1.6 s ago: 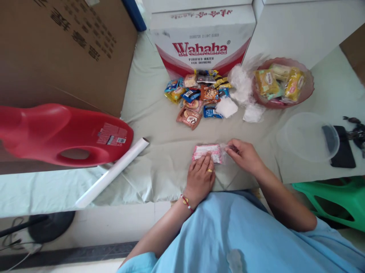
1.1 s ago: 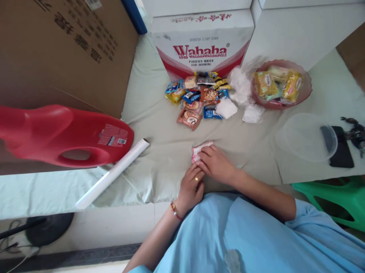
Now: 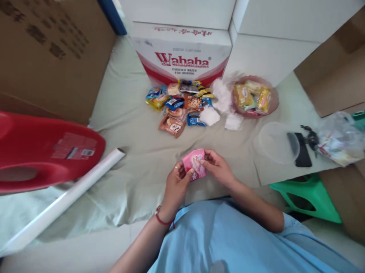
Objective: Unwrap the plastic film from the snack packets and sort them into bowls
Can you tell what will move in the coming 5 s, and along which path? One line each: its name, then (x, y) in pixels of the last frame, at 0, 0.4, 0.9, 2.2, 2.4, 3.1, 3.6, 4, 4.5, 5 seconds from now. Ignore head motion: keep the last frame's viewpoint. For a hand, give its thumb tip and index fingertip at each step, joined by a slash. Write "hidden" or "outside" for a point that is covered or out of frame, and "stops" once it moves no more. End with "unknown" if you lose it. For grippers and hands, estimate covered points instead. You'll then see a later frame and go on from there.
bright pink snack packet in film: (194, 165) (269, 96) hidden (311, 84) (307, 74) hidden hidden hidden hidden hidden
red bowl of snacks: (255, 97) (255, 97) (255, 97) (303, 90) (299, 82) (297, 70) stops
clear plastic bowl: (277, 143) (277, 143) (277, 143) (277, 143) (277, 143) (277, 143) (288, 139) (263, 100) (267, 99) (267, 99)
sheet of clear plastic film: hidden hidden hidden hidden hidden hidden hidden hidden (222, 117) (207, 160)
left hand: (197, 167)/(194, 161) (181, 174)/(180, 171) (176, 182)/(179, 177) stops
right hand: (199, 160)/(195, 155) (276, 90)/(275, 82) unknown

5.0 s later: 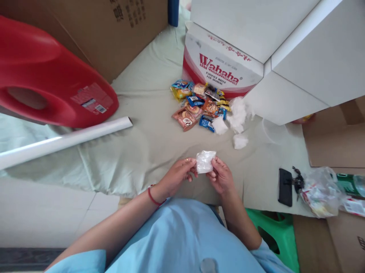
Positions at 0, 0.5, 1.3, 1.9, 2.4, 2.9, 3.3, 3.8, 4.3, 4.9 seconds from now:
sheet of clear plastic film: (205, 162) (195, 160) (205, 158) (204, 158) (201, 164) (207, 169) (212, 170) (220, 166) (207, 156) (191, 164)
left hand: (199, 160)/(198, 168) (201, 167)/(194, 165) (193, 168)/(192, 161) (179, 163)/(184, 162) (191, 157)/(188, 160) (197, 161)/(194, 157) (205, 167)/(209, 168) (206, 170)/(217, 170) (174, 145)/(173, 147) (171, 151)/(168, 148)
right hand: (212, 160)/(210, 161) (196, 175)/(197, 165) (229, 158)/(223, 162) (211, 161)/(212, 160) (216, 161)/(215, 162) (220, 160)/(220, 160) (223, 161)/(224, 160) (228, 161)/(230, 162) (237, 162)/(239, 163) (206, 175)/(207, 163)

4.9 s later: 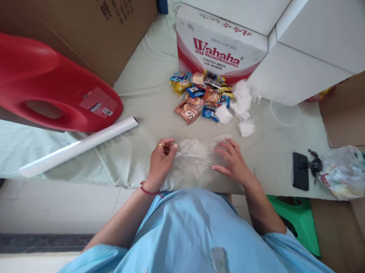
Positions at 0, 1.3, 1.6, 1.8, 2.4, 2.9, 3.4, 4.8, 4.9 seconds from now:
sheet of clear plastic film: (198, 155) (197, 164) (196, 156) (191, 154) (196, 155) (198, 159) (198, 159) (195, 155) (196, 155)
brown biscuit packet: (187, 111) (187, 111) (187, 111) (187, 111) (187, 111) (183, 110) (205, 132) (195, 154) (195, 154)
left hand: (177, 144)/(174, 142) (167, 171)/(180, 166) (159, 172)/(174, 165) (150, 166)/(164, 161) (181, 155)/(184, 140) (182, 156)/(184, 142) unknown
right hand: (214, 165)/(214, 153) (208, 155)/(200, 150) unknown

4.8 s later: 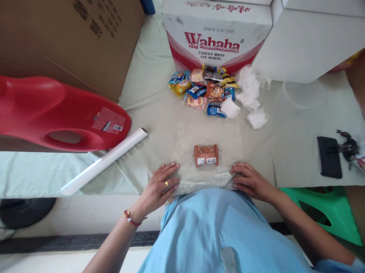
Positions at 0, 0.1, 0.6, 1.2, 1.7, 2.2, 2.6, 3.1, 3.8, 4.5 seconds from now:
sheet of clear plastic film: (207, 155) (208, 156) (206, 151) (211, 151) (211, 150) (205, 151) (200, 152) (207, 153) (206, 152) (200, 150)
brown biscuit packet: (206, 155) (206, 155) (206, 155) (206, 156) (210, 155) (204, 155) (201, 153) (205, 154) (203, 152) (200, 150)
left hand: (174, 185)/(180, 182) (174, 179)/(178, 180) (162, 139)/(165, 135) (194, 149)/(197, 139) (208, 158)/(212, 151) (202, 154)/(197, 145) (180, 145)/(174, 142) (204, 158)/(206, 154) (205, 171)/(214, 161) (181, 171)/(184, 167)
right hand: (237, 186)/(233, 185) (236, 182)/(234, 182) (238, 140)/(236, 139) (213, 130)/(212, 123) (213, 131)/(212, 131) (208, 155)/(199, 151) (204, 164)/(195, 157) (208, 168)/(200, 164) (216, 150)/(214, 151) (204, 157)/(196, 154)

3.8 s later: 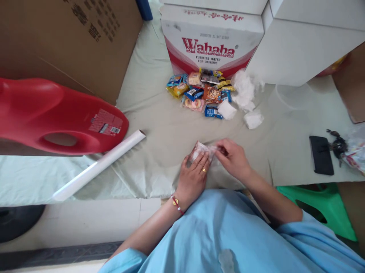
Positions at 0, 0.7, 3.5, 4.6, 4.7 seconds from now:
sheet of clear plastic film: (204, 152) (198, 151) hidden (282, 98) (282, 98)
brown biscuit packet: (201, 152) (198, 151) hidden (282, 98) (282, 98)
sheet of clear plastic film: hidden hidden (267, 100) (223, 135) (223, 135)
left hand: (203, 171)/(212, 161) (180, 172)/(182, 168) unknown
right hand: (214, 151)/(212, 151) (202, 158)/(194, 154) (276, 97)/(280, 101) (224, 143)/(226, 137) (221, 143)/(225, 139)

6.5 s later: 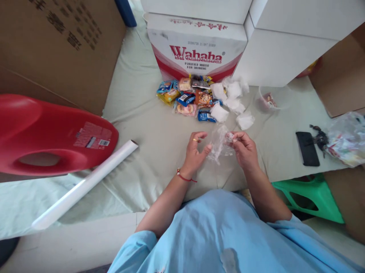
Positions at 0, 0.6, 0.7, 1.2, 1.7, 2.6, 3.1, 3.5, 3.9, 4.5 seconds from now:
sheet of clear plastic film: (220, 143) (220, 141) (221, 142) (216, 147) (214, 144) (209, 155) (213, 157) (208, 159) stops
pale pink biscuit packet: (185, 109) (185, 109) (185, 109) (185, 109) (185, 109) (185, 109) (185, 109) (185, 109) (185, 109) (194, 108)
left hand: (212, 145)/(207, 136) (189, 129)/(193, 137) (188, 128)/(193, 136) (195, 133)/(195, 132) unknown
right hand: (232, 140)/(233, 140) (248, 135)/(249, 133) (250, 138)/(250, 136) (227, 161)/(220, 156) (235, 147)/(235, 150) (230, 128)/(232, 132) (235, 131)/(237, 123) (223, 159)/(218, 147) (233, 138)/(227, 134) (201, 106)/(200, 109)

